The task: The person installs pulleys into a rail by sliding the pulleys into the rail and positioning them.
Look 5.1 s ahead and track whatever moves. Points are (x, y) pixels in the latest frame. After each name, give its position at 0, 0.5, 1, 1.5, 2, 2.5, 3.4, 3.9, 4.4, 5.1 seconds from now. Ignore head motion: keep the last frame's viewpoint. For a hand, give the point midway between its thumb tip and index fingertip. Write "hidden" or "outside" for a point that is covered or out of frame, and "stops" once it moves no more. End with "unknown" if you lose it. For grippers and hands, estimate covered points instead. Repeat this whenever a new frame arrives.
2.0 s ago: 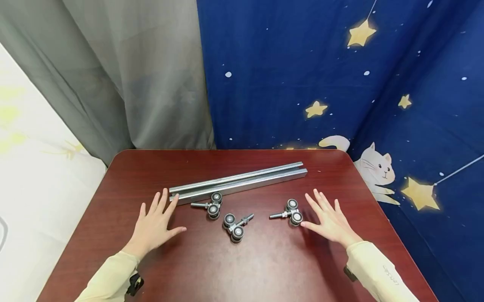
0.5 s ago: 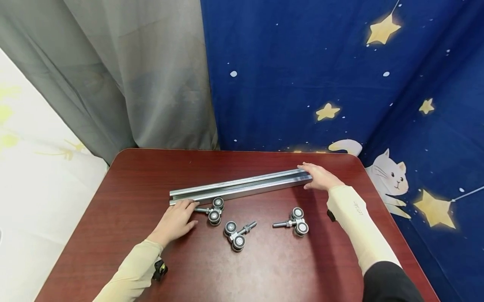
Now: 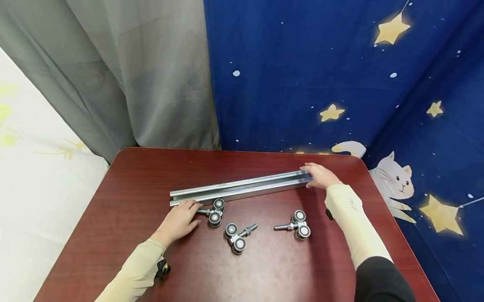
metal four-wheel pulley with bolt: (215, 212) (215, 212) (215, 212) (215, 212) (214, 212) (214, 211) (218, 213) (225, 211) stops
left hand: (196, 213) (197, 213) (198, 211) (198, 212) (195, 210) (195, 211) (201, 210) (216, 206) (225, 202) (224, 205)

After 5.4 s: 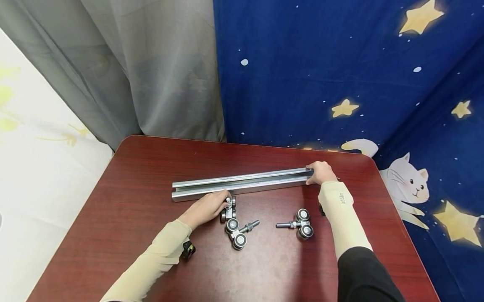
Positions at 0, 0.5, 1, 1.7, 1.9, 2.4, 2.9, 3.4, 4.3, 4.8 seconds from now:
metal four-wheel pulley with bolt: (229, 207) (222, 214) (211, 212) (210, 211) (210, 211) (210, 211) (209, 211) (197, 213) (155, 206) (155, 197)
left hand: (225, 201) (214, 207) (204, 208) (204, 208) (204, 209) (203, 209) (201, 208) (187, 211) (142, 204) (143, 194)

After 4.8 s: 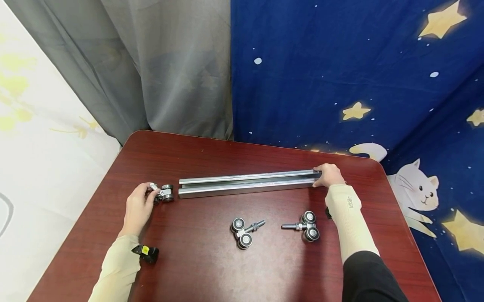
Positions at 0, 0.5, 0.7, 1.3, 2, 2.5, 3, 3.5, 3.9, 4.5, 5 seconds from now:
metal four-wheel pulley with bolt: (163, 193) (167, 189) (169, 188) (173, 188) (181, 185) (184, 184) (186, 183) (187, 183) (198, 182) stops
left hand: (150, 189) (156, 183) (159, 183) (165, 184) (174, 183) (177, 180) (179, 180) (182, 181) (193, 180) (195, 179) (190, 187)

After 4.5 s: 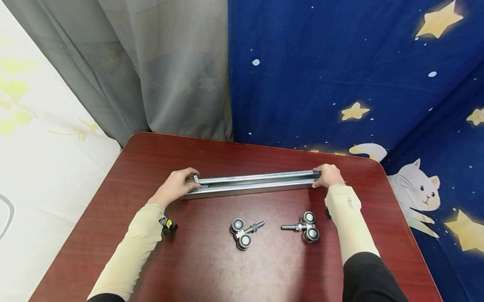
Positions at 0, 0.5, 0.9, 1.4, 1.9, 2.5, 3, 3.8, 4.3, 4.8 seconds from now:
metal four-wheel pulley with bolt: (198, 183) (198, 183) (198, 183) (198, 183) (198, 183) (198, 183) (197, 184) (198, 184) (203, 183) (212, 183)
left hand: (194, 180) (189, 188) (188, 191) (189, 190) (189, 189) (189, 189) (187, 192) (188, 190) stops
right hand: (310, 176) (310, 177) (309, 177) (289, 175) (236, 173) (197, 180) (188, 184) (190, 181) (196, 180) (206, 179)

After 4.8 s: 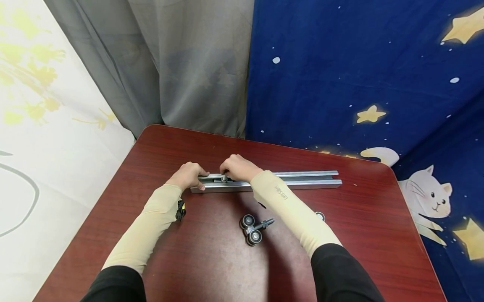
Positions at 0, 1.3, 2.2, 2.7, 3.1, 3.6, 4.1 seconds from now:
metal four-wheel pulley with bolt: (224, 179) (243, 178) (257, 178) (268, 178) (277, 177) (287, 176) (299, 177)
right hand: (220, 175) (241, 173) (256, 172) (268, 172) (277, 172) (287, 171) (301, 171)

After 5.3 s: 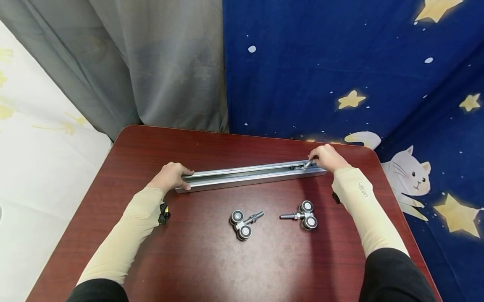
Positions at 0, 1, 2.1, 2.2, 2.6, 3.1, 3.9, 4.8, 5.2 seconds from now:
metal four-wheel pulley with bolt: (304, 166) (315, 165) stops
left hand: (186, 181) (187, 181) (186, 181) (187, 181) (187, 182) (188, 181) (231, 191) (254, 219) (253, 214)
right hand: (307, 160) (320, 159) (323, 167) (322, 168) (316, 168) stops

